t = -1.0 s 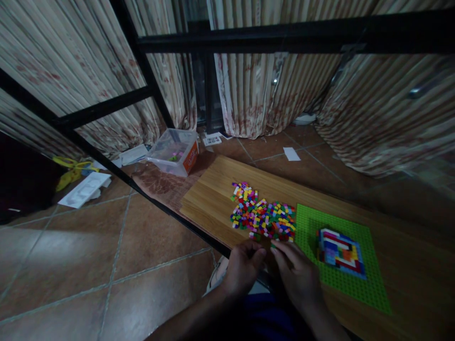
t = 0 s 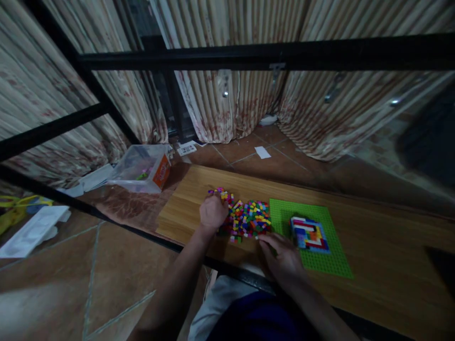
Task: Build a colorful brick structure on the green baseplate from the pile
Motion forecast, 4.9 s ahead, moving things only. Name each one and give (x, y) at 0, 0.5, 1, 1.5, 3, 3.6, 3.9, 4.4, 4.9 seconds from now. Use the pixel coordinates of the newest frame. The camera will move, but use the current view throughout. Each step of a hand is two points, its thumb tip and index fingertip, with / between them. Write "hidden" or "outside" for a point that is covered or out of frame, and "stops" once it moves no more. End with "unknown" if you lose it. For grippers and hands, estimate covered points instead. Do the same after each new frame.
long yellow brick: hidden hidden hidden (251, 230) hidden hidden (254, 240) stops
small dark green brick: hidden hidden hidden hidden (250, 237) (256, 240) (261, 226) hidden hidden
right hand: (263, 242)/(256, 241) (268, 252)/(259, 251) (272, 249)/(263, 250) (258, 233)/(250, 225) (257, 241)/(252, 235) (262, 245)/(255, 244) (265, 229)/(259, 228) (271, 231)/(264, 228) (255, 221)/(252, 218)

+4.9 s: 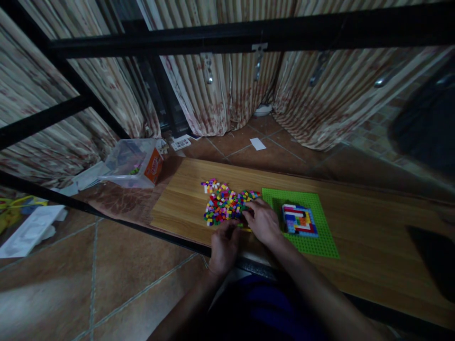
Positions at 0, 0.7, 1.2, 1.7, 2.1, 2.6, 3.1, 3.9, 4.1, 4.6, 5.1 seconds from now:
small dark green brick: hidden (267, 212) (311, 200) (306, 203) (304, 199) (302, 202) (318, 196) (310, 226) (321, 219) (311, 210) hidden
left hand: (239, 228)/(240, 224) (241, 225)/(241, 219) (241, 226)/(240, 220) (241, 225)/(240, 220) (241, 226)/(240, 220) (242, 227)/(241, 221) (243, 227)/(241, 220) (302, 230)/(303, 219) (291, 227)/(291, 215) (288, 233)/(281, 208) (289, 233)/(280, 209)
right hand: (247, 210)/(244, 207) (269, 216)/(268, 212) (316, 205)/(309, 200) (313, 206)/(301, 205) (309, 202)/(301, 200) (304, 202)/(299, 206) (323, 196)/(311, 198) (317, 233)/(307, 225) (327, 224)/(318, 218) (315, 211)/(309, 210) (319, 207)/(309, 211)

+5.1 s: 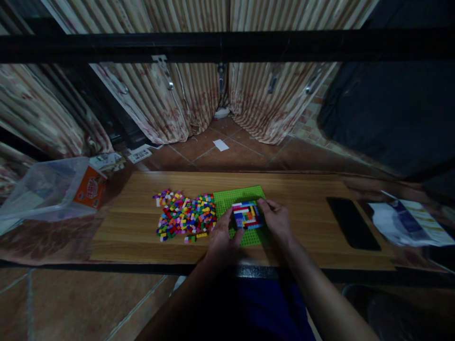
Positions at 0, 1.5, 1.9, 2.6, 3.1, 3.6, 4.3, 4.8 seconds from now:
long yellow brick: (202, 235) (202, 235) (202, 235) (202, 235) (202, 235) (199, 237) (261, 210) (260, 211)
left hand: (240, 230)/(231, 208) (242, 230)/(235, 209) (241, 229)/(234, 209) (202, 218)/(199, 206) (185, 239)/(185, 226) (188, 244)/(190, 231) stops
right hand: (260, 200)/(256, 205) (254, 199)/(253, 202) (254, 200)/(252, 202) (244, 247)/(238, 239) (214, 253)/(205, 247) (202, 238)/(198, 239) (264, 213)/(263, 210) (262, 214)/(262, 211)

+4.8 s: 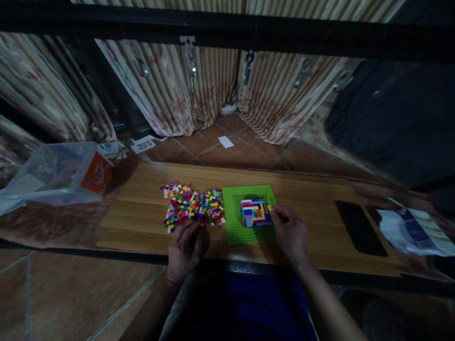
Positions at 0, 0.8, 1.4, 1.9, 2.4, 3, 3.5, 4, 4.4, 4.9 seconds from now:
long yellow brick: (270, 208) (266, 213) (259, 212) stops
right hand: (274, 212)/(272, 209) (270, 217)/(268, 214) (264, 212)/(254, 211) (264, 212)/(253, 211) (262, 212)/(254, 211) (265, 205)/(268, 197) (258, 206)/(263, 196) (275, 201)/(273, 196) (232, 232)/(226, 229) (219, 228)/(216, 222)

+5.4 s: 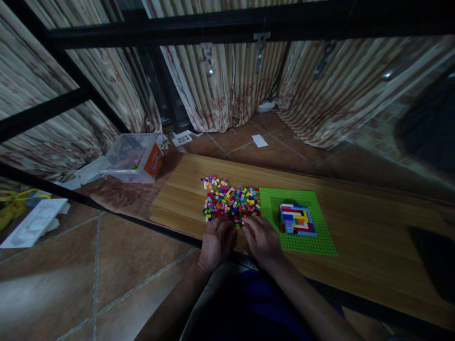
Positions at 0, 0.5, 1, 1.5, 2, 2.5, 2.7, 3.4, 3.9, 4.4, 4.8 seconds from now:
small lime green brick: (238, 226) (245, 233) (264, 228) (324, 214) (310, 207) (310, 210) (309, 209) (308, 206) hidden hidden hidden
left hand: (234, 231)/(235, 225) (242, 235)/(243, 231) (258, 232)/(258, 230) (238, 220)/(239, 217) (238, 221)/(240, 217) stops
right hand: (245, 226)/(239, 221) (250, 232)/(239, 229) (269, 231)/(260, 224) (325, 217)/(322, 213) (312, 212)/(308, 207) (313, 212)/(308, 211) (312, 211)/(307, 210) (308, 208)/(307, 208) (315, 215)/(316, 207) (281, 229)/(287, 204) (286, 226)/(293, 204)

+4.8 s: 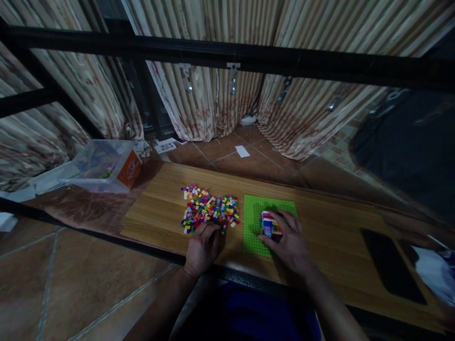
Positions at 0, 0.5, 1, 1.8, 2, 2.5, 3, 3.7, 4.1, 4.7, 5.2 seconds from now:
green baseplate with brick structure: (272, 226) (268, 222) (258, 218) (266, 220) (256, 220) (269, 220) stops
small orange brick: hidden hidden hidden (222, 228) (222, 228) (222, 228) (228, 228) (274, 223) (303, 214) (295, 210) (292, 210)
right hand: (263, 235)/(269, 213) (258, 230)/(264, 210) (248, 226)/(253, 206) (256, 226)/(262, 208) (250, 227)/(255, 208) (259, 227)/(264, 209) (233, 224)/(231, 227) (256, 227)/(249, 225) (289, 218)/(287, 217) (286, 215)/(279, 213) (287, 214)/(283, 212)

